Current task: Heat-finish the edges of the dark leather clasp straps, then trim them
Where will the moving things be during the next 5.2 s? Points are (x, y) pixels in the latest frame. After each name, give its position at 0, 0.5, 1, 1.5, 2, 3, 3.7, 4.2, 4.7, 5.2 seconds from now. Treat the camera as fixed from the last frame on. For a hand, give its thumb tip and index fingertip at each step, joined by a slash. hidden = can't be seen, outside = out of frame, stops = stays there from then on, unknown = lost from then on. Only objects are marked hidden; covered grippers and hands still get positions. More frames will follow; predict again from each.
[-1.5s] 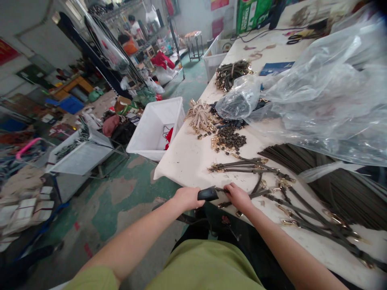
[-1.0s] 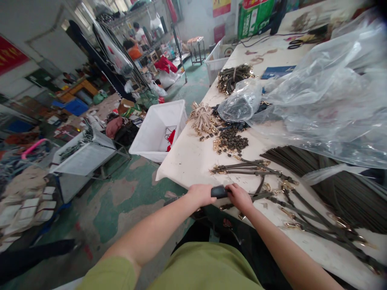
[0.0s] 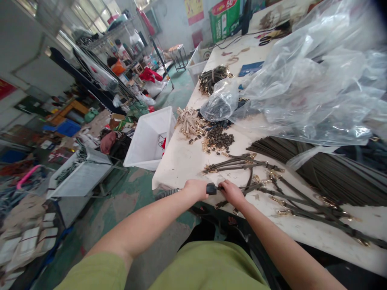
black heat gun: (207, 189) (211, 188) (186, 196) (181, 202) (195, 189) (204, 186) (191, 196) (188, 206) (190, 209) (190, 210)
dark leather clasp strap: (243, 188) (246, 188) (238, 189) (232, 186) (239, 186) (241, 184) (238, 186) (237, 189) stops
left hand: (212, 195)/(207, 190) (211, 195)/(206, 189) (186, 202)/(183, 197) (183, 209)/(179, 206) (195, 197)/(190, 193) (203, 193)/(200, 187) (190, 204)/(187, 198) (189, 212)/(185, 208) (190, 216)/(186, 212) (190, 218)/(187, 213)
right hand: (224, 191)/(220, 188) (225, 190)/(221, 188) (213, 190)/(212, 187) (210, 191)/(203, 185) (214, 186)/(213, 186) (218, 185)/(215, 181) (216, 192)/(216, 190) (214, 195)/(214, 192) stops

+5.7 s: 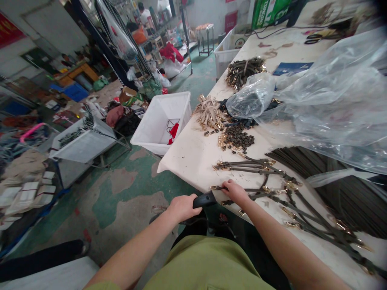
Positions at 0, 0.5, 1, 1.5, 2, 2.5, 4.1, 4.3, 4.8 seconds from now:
black heat gun: (201, 201) (201, 202) (211, 193) (204, 185) (210, 182) (226, 174) (208, 181) (204, 183) (199, 185)
dark leather clasp strap: (242, 170) (242, 170) (242, 170) (242, 170) (243, 180) (253, 181) (245, 189) hidden hidden
dark leather clasp strap: (242, 167) (242, 167) (242, 167) (242, 167) (242, 167) (242, 167) (242, 167) (242, 166) (246, 176)
left hand: (200, 209)/(196, 204) (202, 209)/(197, 204) (210, 201)/(203, 194) (205, 192)/(199, 188) (211, 188)/(204, 184) (226, 181)/(220, 175) (213, 188)/(204, 183) (207, 189)/(197, 186) (202, 191)/(194, 188)
right hand: (223, 190)/(224, 189) (226, 192)/(224, 188) (223, 190)/(225, 188) (238, 184)/(239, 182) (227, 174)/(227, 175) (239, 177)/(235, 176) (240, 186)/(240, 187) (232, 171)/(229, 168) (230, 173)/(232, 174)

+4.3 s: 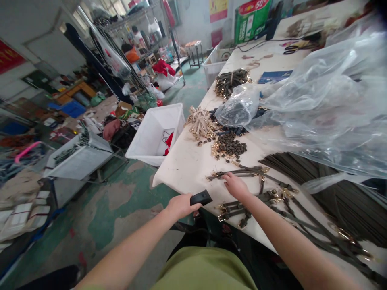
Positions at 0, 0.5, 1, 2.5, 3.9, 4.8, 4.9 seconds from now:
black heat gun: (197, 199) (193, 201) (196, 204) (210, 190) (189, 207) (191, 208) (194, 207)
dark leather clasp strap: (238, 175) (242, 185) (242, 190) (244, 191) stops
left hand: (201, 206)/(191, 202) (195, 208)/(188, 205) (198, 213)/(190, 207) (214, 196)/(203, 191) (191, 214)/(186, 210) (192, 216)/(187, 211) (196, 215)/(189, 210)
right hand: (227, 183)/(223, 179) (224, 185)/(227, 186) (224, 193)/(223, 191) (231, 191)/(229, 190) (217, 198)/(216, 194) (216, 196)/(217, 192) (222, 196)/(220, 194)

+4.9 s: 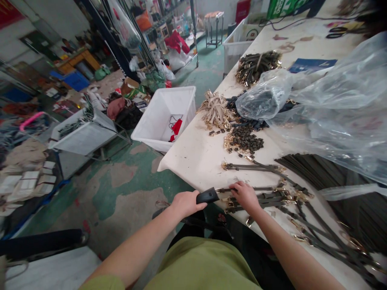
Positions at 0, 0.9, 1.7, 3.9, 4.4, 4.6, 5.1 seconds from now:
black heat gun: (204, 197) (216, 195) (228, 189) (242, 180) (226, 182) (220, 184) (207, 189)
dark leather clasp strap: (252, 189) (256, 190) (260, 190) hidden hidden hidden hidden
dark leather clasp strap: (251, 169) (251, 169) (251, 169) (259, 176) (258, 175) (256, 175) (256, 177)
left hand: (206, 205)/(198, 199) (221, 203)/(209, 195) (232, 198)/(220, 190) (241, 188)/(232, 181) (228, 190)/(218, 184) (226, 191)/(216, 185) (209, 196)/(201, 191)
right hand: (232, 190)/(230, 187) (234, 191)/(232, 189) (241, 190)/(238, 186) (245, 177)/(242, 176) (245, 177)/(243, 176) (244, 177)/(242, 176) (235, 185)/(235, 181)

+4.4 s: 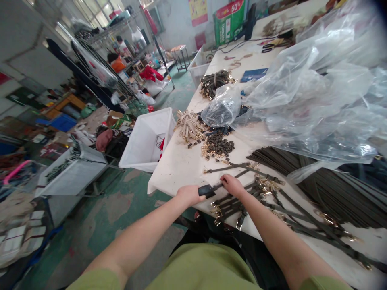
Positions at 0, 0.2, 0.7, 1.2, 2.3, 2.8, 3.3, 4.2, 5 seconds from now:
black heat gun: (203, 191) (198, 194) (187, 203) (185, 209) (193, 209) (195, 202) (190, 208) (195, 199) (209, 194)
dark leather clasp strap: (237, 176) (235, 177) (234, 180) (236, 187) (233, 185) (235, 186) (231, 188) (233, 187) (237, 186)
left hand: (204, 199)/(198, 195) (203, 200)/(196, 196) (188, 209)/(184, 206) (186, 217)/(182, 212) (194, 216)/(188, 211) (199, 209)/(193, 206) (191, 215)/(186, 210) (197, 207)/(191, 202) (215, 201)/(207, 195)
right hand: (223, 181)/(221, 181) (223, 182)/(221, 182) (215, 192)/(215, 188) (217, 196)/(214, 191) (216, 192)/(217, 189) (221, 193)/(222, 191) (214, 196)/(212, 195) (219, 191)/(218, 191) (221, 190)/(221, 192)

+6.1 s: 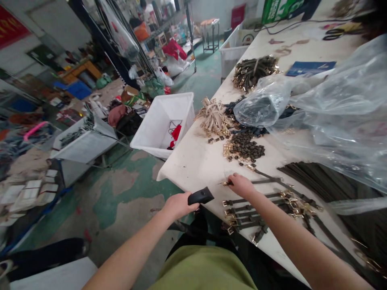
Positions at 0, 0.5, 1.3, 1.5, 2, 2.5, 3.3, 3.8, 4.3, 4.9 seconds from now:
black heat gun: (197, 197) (201, 206) (224, 188) (226, 187) (215, 189) (206, 206) (229, 197) (217, 197) (206, 197) (214, 196)
dark leather clasp strap: (253, 182) (252, 186) (256, 185) (257, 183) (252, 184) (250, 196) (257, 196) (258, 195) hidden hidden
dark leather clasp strap: (283, 184) (283, 184) (283, 184) (283, 184) (283, 184) (283, 184) (283, 184) (283, 184) (285, 184) (242, 182)
left hand: (198, 205)/(192, 200) (201, 215)/(195, 208) (228, 196)/(219, 191) (228, 195)/(219, 190) (220, 197)/(210, 191) (208, 216)/(199, 208) (229, 207)/(220, 198) unknown
right hand: (231, 184)/(230, 182) (227, 187)/(226, 186) (237, 186)/(235, 186) (238, 185)/(236, 185) (237, 185)/(236, 185) (234, 197)/(234, 195) (237, 195)/(234, 193) (238, 193)/(235, 192) (259, 175)/(260, 170) (242, 186)/(239, 183)

